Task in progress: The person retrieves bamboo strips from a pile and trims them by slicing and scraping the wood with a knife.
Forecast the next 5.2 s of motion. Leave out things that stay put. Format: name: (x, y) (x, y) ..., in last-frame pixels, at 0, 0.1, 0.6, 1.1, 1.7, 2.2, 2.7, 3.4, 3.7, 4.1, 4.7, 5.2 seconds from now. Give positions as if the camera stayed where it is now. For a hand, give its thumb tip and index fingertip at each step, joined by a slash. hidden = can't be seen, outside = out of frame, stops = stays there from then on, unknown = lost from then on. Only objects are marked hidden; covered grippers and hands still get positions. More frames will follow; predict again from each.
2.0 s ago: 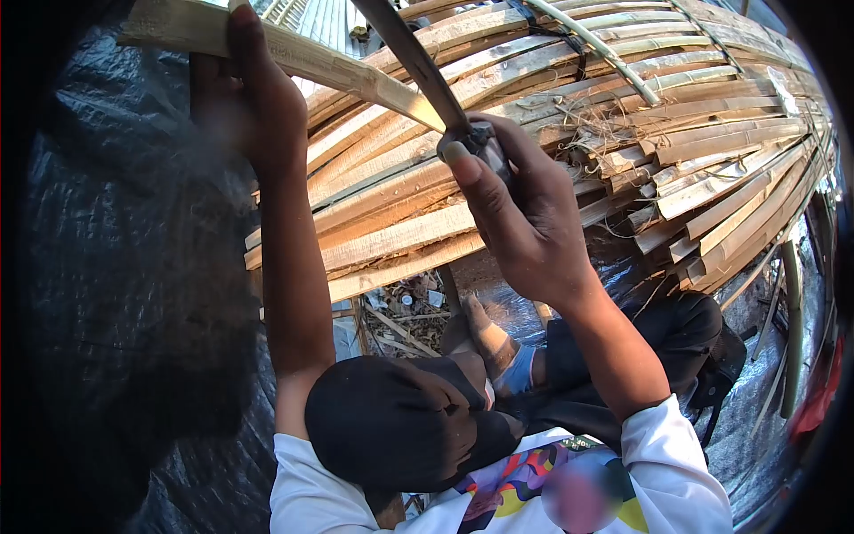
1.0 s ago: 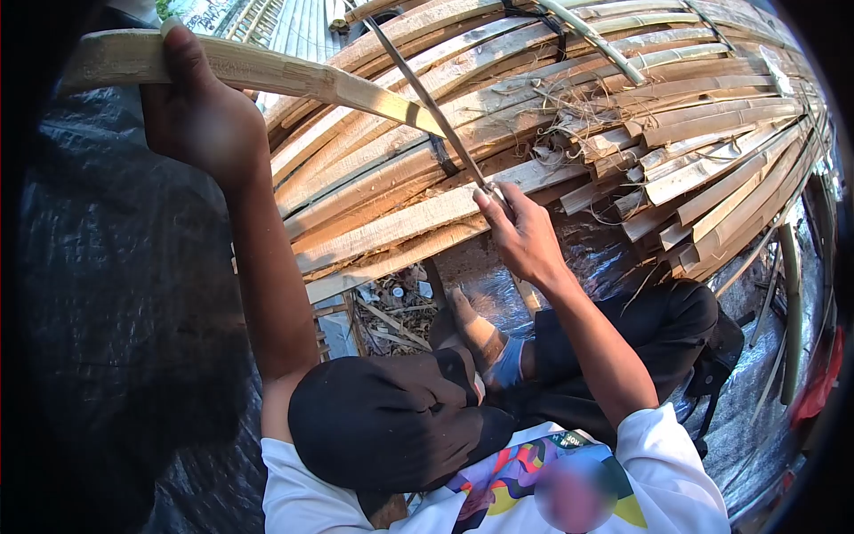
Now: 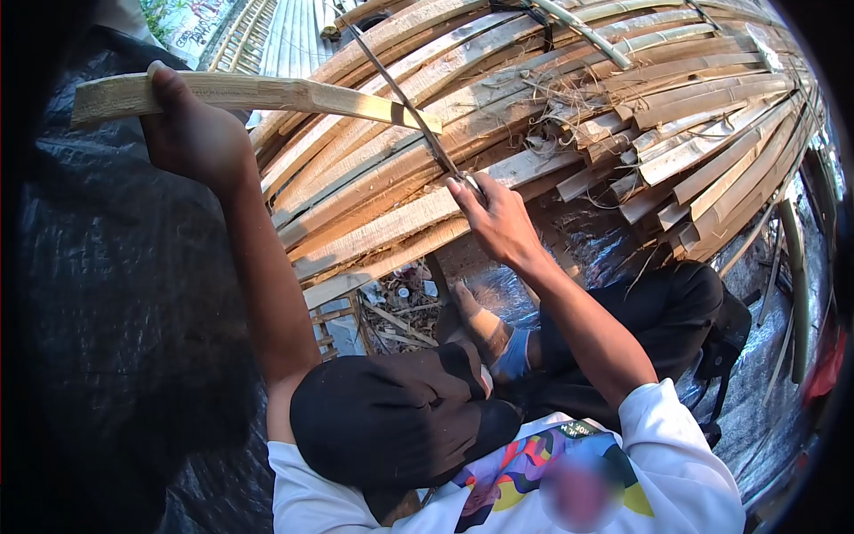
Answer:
long machete knife: (424, 129) (381, 103) (371, 110) (390, 122) (446, 173) (448, 166) (361, 142) (354, 122) (435, 141) (440, 154) (456, 159) (459, 156)
wide flat bamboo strip: (274, 92) (277, 87) (274, 87) (279, 92) (272, 93) (280, 95) (270, 93) (283, 97) (280, 105) (268, 114) stops
left hand: (159, 73)/(178, 70) (164, 62)/(181, 62) (164, 64)/(181, 65) (162, 70)/(178, 73) (160, 67)/(180, 71) (163, 72)/(178, 72) (159, 64)/(182, 78) (174, 62)/(197, 106) (167, 76)/(189, 114) (159, 97)/(178, 132) (160, 101)/(182, 132) (158, 108)/(179, 139)
right hand: (451, 185)/(469, 200) (433, 184)/(455, 197) (433, 192)/(449, 193) (453, 212)/(476, 220) (474, 235)/(492, 239) (484, 234)/(498, 241) (424, 242)/(441, 238) (419, 221)/(438, 219) (462, 212)/(478, 223) (457, 222)/(469, 228) (482, 225)/(494, 232) (475, 225)/(484, 234)

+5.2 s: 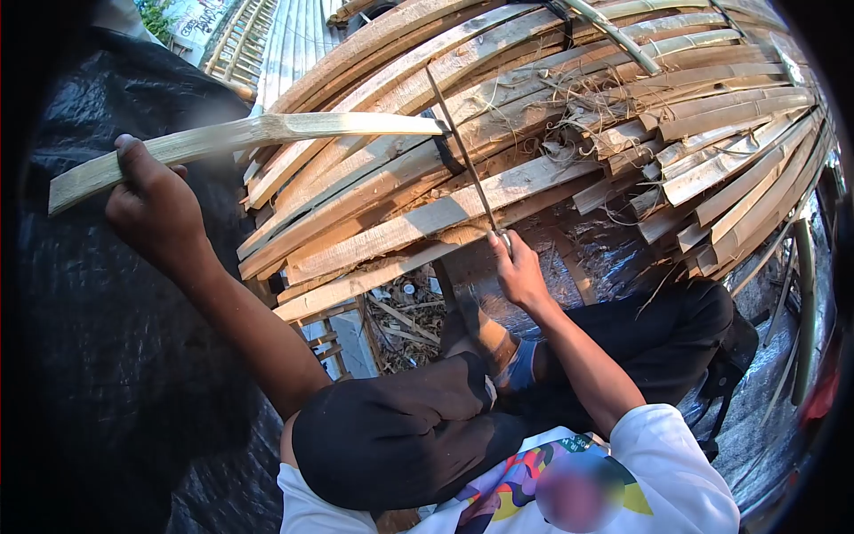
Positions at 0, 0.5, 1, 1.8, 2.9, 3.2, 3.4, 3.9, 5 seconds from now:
long machete knife: (470, 163) (455, 170) (347, 151) (347, 134) (359, 162) (459, 154) (387, 163) (436, 154) (429, 133)
wide flat bamboo strip: (254, 131) (253, 133) (249, 137) (254, 149) (251, 154) (252, 153) (258, 153) (256, 156) (256, 170)
left hand: (129, 133)/(160, 159) (122, 136)/(164, 158) (129, 134)/(163, 161) (130, 162)/(160, 182) (135, 173)/(161, 186) (135, 175)/(168, 185) (137, 175)/(164, 188) (143, 176)/(172, 186) (130, 193)/(177, 201)
right hand: (485, 239)/(494, 246) (472, 249)/(484, 251) (402, 267)/(425, 259) (397, 233)/(415, 229) (422, 251)/(440, 250) (473, 228)/(484, 240) (440, 250)/(455, 253) (454, 235)/(468, 245) (451, 219)/(461, 233)

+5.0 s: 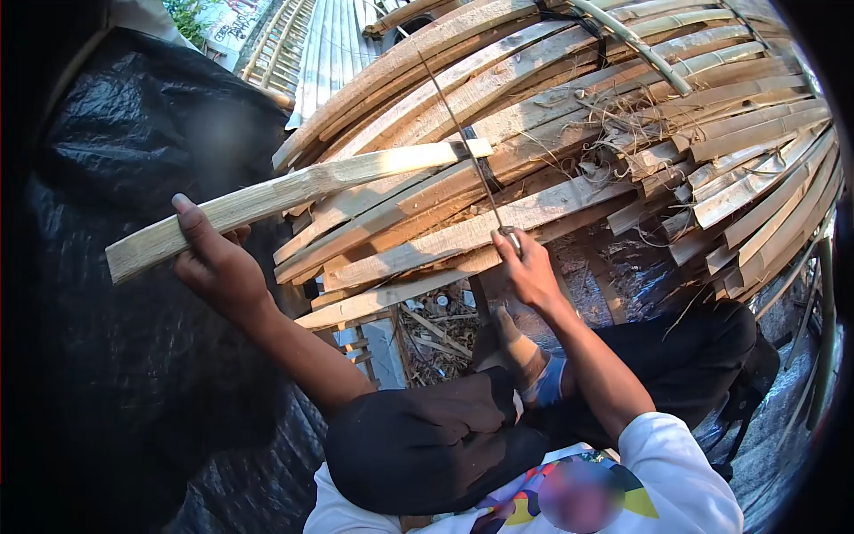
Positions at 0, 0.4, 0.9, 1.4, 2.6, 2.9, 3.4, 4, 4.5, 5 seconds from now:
long machete knife: (470, 152) (347, 184) (330, 176) (351, 158) (459, 151) (356, 183) (399, 173) (447, 155) (510, 155) (397, 182)
wide flat bamboo strip: (304, 184) (306, 181) (299, 198) (307, 212) (319, 223) (324, 224) (332, 219) (321, 218) (311, 213) (314, 222)
left hand: (177, 200)/(223, 209) (172, 198)/(217, 204) (179, 220)/(225, 218) (189, 235)/(213, 223) (197, 269)/(205, 246) (197, 271)/(223, 249) (189, 276)/(196, 248) (188, 262)/(205, 248) (194, 246)/(232, 255) (191, 262)/(222, 261)
right hand: (490, 237)/(498, 250) (433, 267)/(455, 265) (417, 265)/(444, 262) (434, 251)/(456, 251) (493, 231)/(508, 251) (450, 268)/(473, 265) (479, 251)/(496, 262) (509, 223)/(525, 241) (506, 254)/(508, 249) (428, 278)/(434, 275)

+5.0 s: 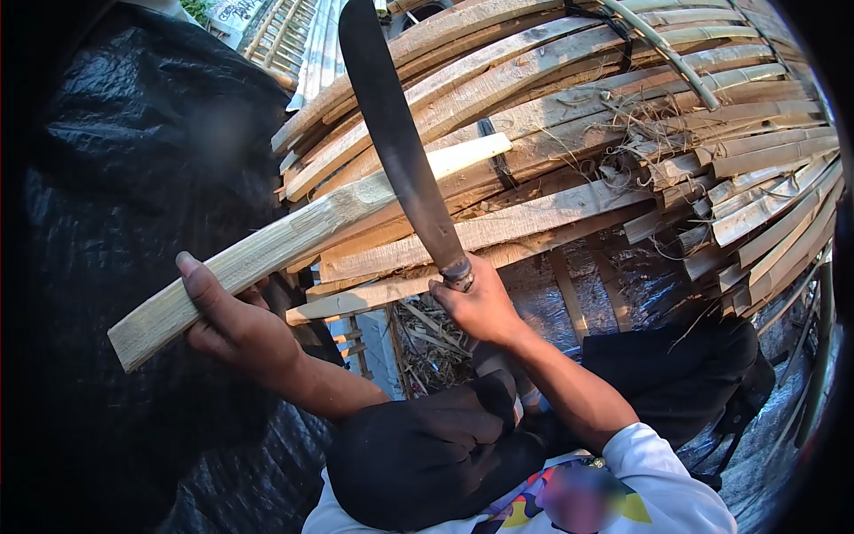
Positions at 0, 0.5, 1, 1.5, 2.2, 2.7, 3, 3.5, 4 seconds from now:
long machete knife: (411, 174) (432, 155) (445, 161) (374, 150) (341, 147) (331, 139) (421, 115) (358, 112) (446, 108)
wide flat bamboo strip: (320, 216) (300, 232) (302, 235) (287, 236) (273, 195) (279, 145) (282, 126) (288, 92) (296, 83)
left hand: (176, 263)/(213, 257) (181, 267)/(201, 238) (190, 269)/(203, 230) (181, 251)/(220, 214) (162, 190)/(231, 174) (157, 130)/(230, 164) (163, 94)/(217, 140) (176, 56)/(218, 100) (182, 29)/(244, 82)
right hand: (440, 280)/(447, 277) (437, 274)/(449, 273) (447, 282)/(451, 279) (406, 312)/(424, 270) (425, 292)/(420, 249) (419, 270)/(415, 226) (462, 236)/(464, 211) (444, 233)/(439, 205) (479, 244)/(488, 218)

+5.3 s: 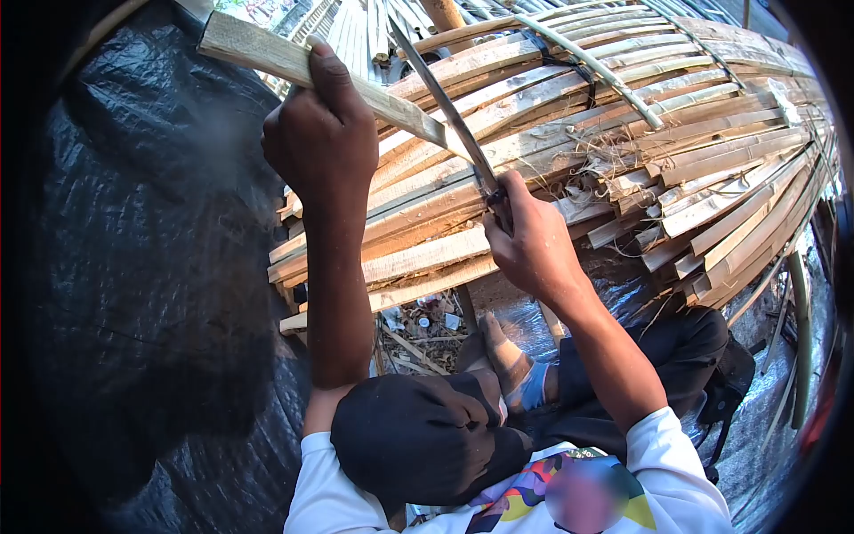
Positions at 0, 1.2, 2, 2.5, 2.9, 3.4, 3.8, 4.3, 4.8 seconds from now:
long machete knife: (460, 129) (409, 148) (408, 157) (441, 159) (427, 163) (455, 175) (470, 176) (515, 189) (551, 248)
wide flat bamboo strip: (374, 97) (348, 160) (351, 180) (345, 189) (348, 197) (351, 190) (354, 190) (354, 189) (336, 187)
left hand: (327, 41)/(344, 80) (260, 123)/(306, 160) (272, 149)/(285, 166) (271, 173)/(274, 181) (272, 170)/(258, 194) (268, 165)/(256, 197) (269, 169)/(248, 197) (257, 182)/(269, 196) (224, 189)/(249, 162)
right hand: (491, 217)/(499, 193) (452, 248)/(458, 228) (465, 250)/(469, 231) (487, 241)/(489, 228) (493, 252)/(498, 234) (503, 259)/(508, 246) (518, 264)/(521, 248) (536, 266)/(542, 248) (569, 314)/(575, 300)

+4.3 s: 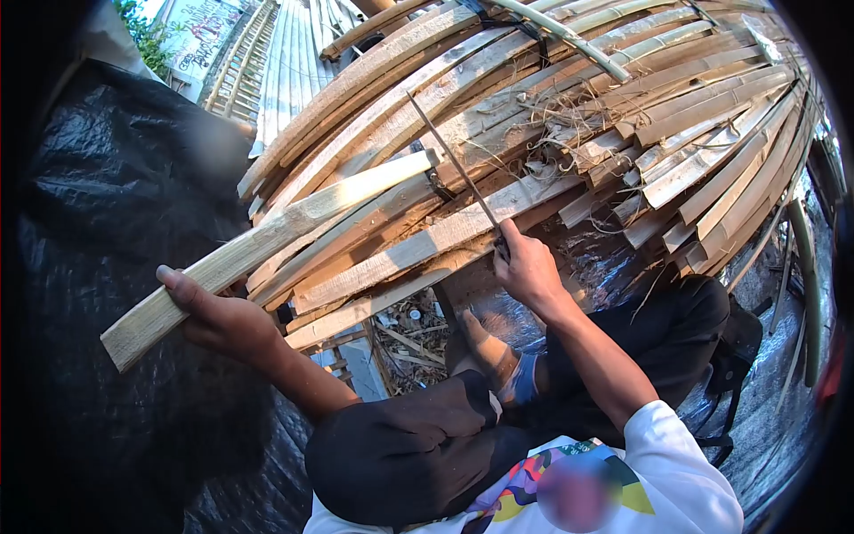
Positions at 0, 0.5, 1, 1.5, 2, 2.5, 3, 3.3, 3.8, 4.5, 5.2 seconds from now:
long machete knife: (466, 179) (521, 232) (521, 223) (519, 233) (528, 213) (535, 224) (541, 235) (541, 235) (541, 235) (541, 235) (533, 221)
wide flat bamboo strip: (283, 226) (271, 222) (273, 128) (284, 124) (352, 101) (511, 173) (766, 259) (758, 259) stops
thin bamboo strip: hidden hidden hidden hidden (801, 336) (801, 336) (801, 336) (801, 336) (827, 329) (740, 87) (305, 112)
left hand: (164, 275)/(194, 266) (158, 267)/(175, 229) (138, 128)/(160, 110) (217, 90)/(218, 79) (225, 4)/outside (366, 8)/outside (470, 228)/(484, 192) (436, 231)/(438, 201) (454, 231)/(456, 201) (482, 193)/(470, 153) (162, 87)/(188, 82)
right hand: (502, 261)/(506, 240) (549, 305)/(553, 288) (546, 305)/(551, 291) (547, 303)/(553, 279) (566, 278)/(580, 247) (628, 330)/(694, 286) (769, 330)/(781, 317) (781, 369)/(794, 371) unknown

